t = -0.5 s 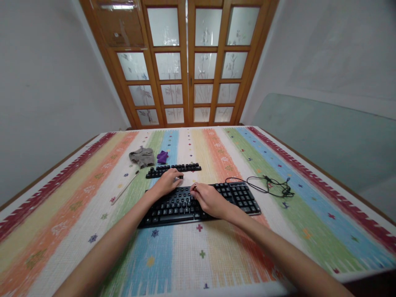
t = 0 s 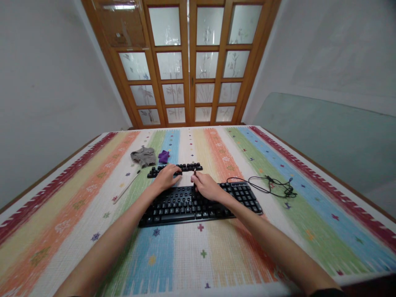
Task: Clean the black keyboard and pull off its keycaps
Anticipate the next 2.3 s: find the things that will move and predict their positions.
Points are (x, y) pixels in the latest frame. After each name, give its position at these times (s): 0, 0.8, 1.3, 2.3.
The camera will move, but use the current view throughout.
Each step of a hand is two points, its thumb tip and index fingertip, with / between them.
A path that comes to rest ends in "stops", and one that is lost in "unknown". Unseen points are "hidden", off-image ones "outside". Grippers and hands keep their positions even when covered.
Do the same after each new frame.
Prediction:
keycap puller: (196, 177) (200, 174) (200, 175) (207, 176)
left hand: (180, 176)/(182, 174) (180, 175)/(182, 173) (180, 175)/(181, 174) (198, 198)/(197, 185)
right hand: (192, 177)/(192, 183) (198, 172)/(197, 178) (198, 173)/(198, 180) (204, 176)/(203, 183)

